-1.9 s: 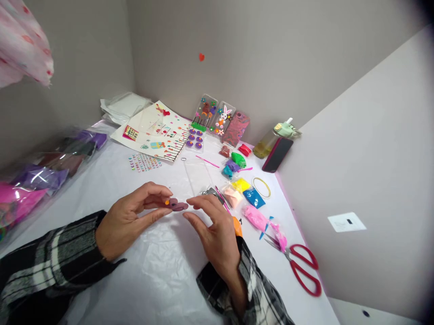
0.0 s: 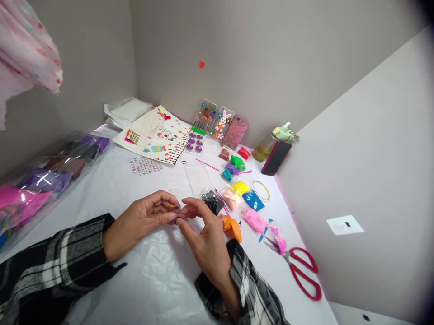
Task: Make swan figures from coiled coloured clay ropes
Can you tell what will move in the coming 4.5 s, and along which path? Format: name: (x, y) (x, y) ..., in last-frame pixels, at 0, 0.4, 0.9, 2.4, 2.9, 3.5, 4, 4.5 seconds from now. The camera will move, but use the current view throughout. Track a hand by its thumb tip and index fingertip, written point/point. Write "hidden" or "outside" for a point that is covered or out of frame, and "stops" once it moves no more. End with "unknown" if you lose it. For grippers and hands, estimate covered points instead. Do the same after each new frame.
mauve coiled clay swan: (179, 213) (171, 204) (171, 203) (169, 227) stops
packet of orange clay: (231, 227) (231, 227) (227, 230) (191, 248) (225, 234) (234, 232) stops
small orange clay piece: hidden hidden hidden hidden (156, 208) (172, 195) (179, 211) (176, 207)
left hand: (180, 212)/(179, 206) (173, 202)/(170, 195) (174, 203)/(171, 196) (177, 237)/(180, 243) (156, 205)/(157, 214) (174, 191)/(174, 203) (180, 207)/(175, 213) (179, 209)/(176, 208)
right hand: (178, 219)/(180, 203) (230, 206)/(229, 201) (227, 231)/(224, 220) (192, 248)/(187, 247) (235, 236)/(224, 226) (187, 204)/(184, 204) (174, 214)/(173, 213) (179, 211)/(176, 209)

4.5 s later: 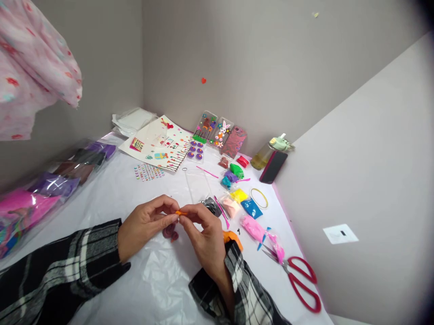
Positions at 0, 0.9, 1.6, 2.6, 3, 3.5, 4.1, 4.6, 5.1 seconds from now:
mauve coiled clay swan: (170, 232) (170, 232) (170, 232) (170, 232) (170, 232) (170, 232) (170, 232) (170, 232) (175, 223)
small orange clay piece: (178, 213) (178, 218) hidden hidden hidden hidden hidden (166, 195) (158, 192)
small orange clay scrap: hidden hidden (210, 211) (200, 213) hidden hidden hidden hidden hidden
left hand: (181, 215)/(178, 214) (182, 220)/(177, 220) (183, 211)/(174, 216) (181, 208)/(179, 214) (181, 208)/(173, 219) (179, 203)/(175, 213) (176, 201)/(170, 210) (172, 197)/(169, 195) (159, 184)/(160, 203)
right hand: (181, 216)/(178, 215) (180, 223)/(177, 226) (211, 212)/(213, 209) (195, 214)/(194, 212) (198, 210)/(191, 213) (193, 217)/(195, 216) (217, 237)/(207, 240) (174, 229)/(159, 229) (174, 229)/(171, 220)

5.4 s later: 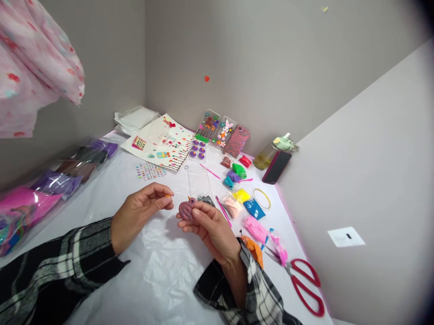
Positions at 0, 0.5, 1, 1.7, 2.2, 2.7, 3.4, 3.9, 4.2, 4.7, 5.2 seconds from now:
small orange clay piece: (170, 195) hidden hidden (168, 198) (168, 200) (169, 201) (181, 217) (181, 217) (181, 219) (179, 215) (181, 215)
left hand: (174, 197)/(170, 197) (171, 199)/(167, 206) (172, 201)/(169, 207) (173, 201)/(171, 198) (172, 200)/(170, 203) (173, 202)/(171, 205) (181, 217)/(182, 218) (181, 217)/(180, 220) (179, 217)/(179, 220) (178, 215)/(177, 217) (177, 214)/(178, 217)
right hand: (193, 208)/(186, 208) (185, 216)/(185, 207) (182, 217)/(181, 209) (180, 219)/(179, 211) (179, 219)/(179, 211) (181, 217)/(180, 210) (186, 212)/(187, 205) (185, 212)/(185, 205) (185, 213)/(185, 206) (182, 217)/(182, 206) (183, 216)/(183, 206)

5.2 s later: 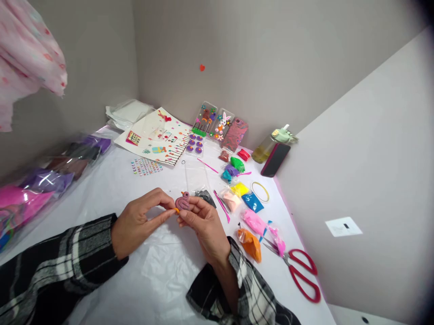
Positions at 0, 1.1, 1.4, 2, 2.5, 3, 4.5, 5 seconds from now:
right hand: (178, 211)/(179, 201) (183, 205)/(185, 204) stops

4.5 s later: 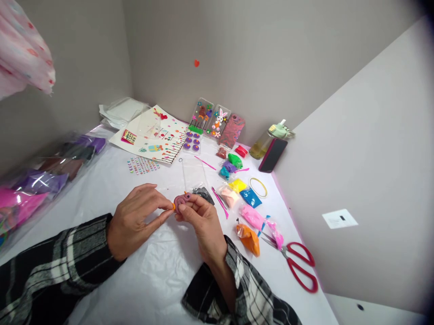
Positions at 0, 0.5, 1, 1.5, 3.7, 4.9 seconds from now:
mauve coiled clay swan: (182, 202) (182, 202) (250, 202) (261, 160) hidden hidden
small orange clay piece: (174, 207) (174, 207) (240, 204) hidden hidden hidden
right hand: (178, 204)/(177, 201) (179, 203)/(179, 200) (247, 202)/(245, 200) (259, 159)/(258, 161) (75, 249)/(64, 248) (29, 251)/(28, 238)

